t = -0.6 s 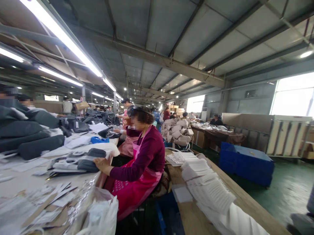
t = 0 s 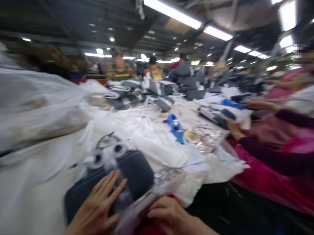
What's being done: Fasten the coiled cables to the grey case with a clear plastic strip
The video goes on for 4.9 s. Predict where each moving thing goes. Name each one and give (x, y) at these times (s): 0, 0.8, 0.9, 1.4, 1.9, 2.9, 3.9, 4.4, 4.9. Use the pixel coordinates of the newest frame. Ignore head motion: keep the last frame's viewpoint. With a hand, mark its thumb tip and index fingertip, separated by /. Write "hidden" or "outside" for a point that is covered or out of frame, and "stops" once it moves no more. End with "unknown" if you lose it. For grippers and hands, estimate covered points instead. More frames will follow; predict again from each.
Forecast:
clear plastic strip: (119, 186) (120, 197) (120, 202) (116, 181) (118, 181) (122, 195) (124, 203) (120, 203) (118, 203)
left hand: (130, 183)/(133, 170) (113, 216)/(124, 184) (113, 216)/(123, 184) (117, 197)/(120, 175) (113, 179)/(118, 168) (117, 213)/(118, 171) (122, 215)/(117, 172) (123, 214)/(117, 171) (123, 212)/(117, 171)
right hand: (158, 225)/(151, 218) (134, 234)/outside outside (134, 225)/(126, 230) (132, 221)/(127, 227) (134, 226)/(126, 231) (132, 227)/(126, 233) outside (126, 225)/(119, 232)

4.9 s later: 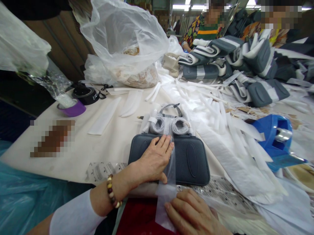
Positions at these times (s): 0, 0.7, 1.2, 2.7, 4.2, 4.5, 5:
clear plastic strip: (168, 176) (169, 158) (170, 154) hidden hidden (168, 148) (168, 144)
left hand: (166, 183)/(172, 144) (167, 169)/(173, 145) (155, 166)/(174, 142) unknown
right hand: (179, 217)/(166, 208) (176, 165)/(168, 164) (174, 154)/(169, 158) outside (297, 180)/(299, 187) (237, 179)/(236, 182) (174, 151)/(172, 155)

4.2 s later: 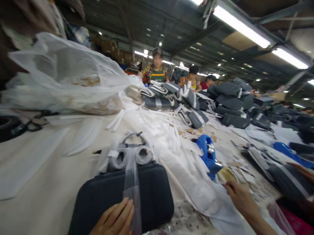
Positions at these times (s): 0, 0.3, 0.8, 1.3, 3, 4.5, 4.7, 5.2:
clear plastic strip: hidden (131, 185) (132, 179) (133, 180) hidden (134, 179) stops
right hand: (224, 182)/(226, 186) (190, 200)/(190, 203) (138, 186)/(136, 192) (138, 179)/(138, 177) (221, 151)/(219, 157) (152, 205)/(161, 214) (139, 197)/(145, 204) (135, 178)/(136, 183)

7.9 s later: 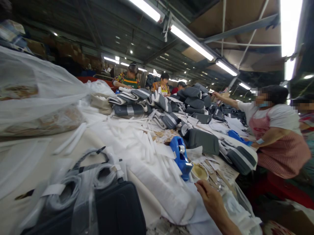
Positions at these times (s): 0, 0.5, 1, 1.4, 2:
clear plastic strip: hidden (77, 230) (80, 227) outside (77, 217)
right hand: (193, 181)/(194, 185) outside (86, 227)/(88, 234) (87, 217)/(81, 210) outside

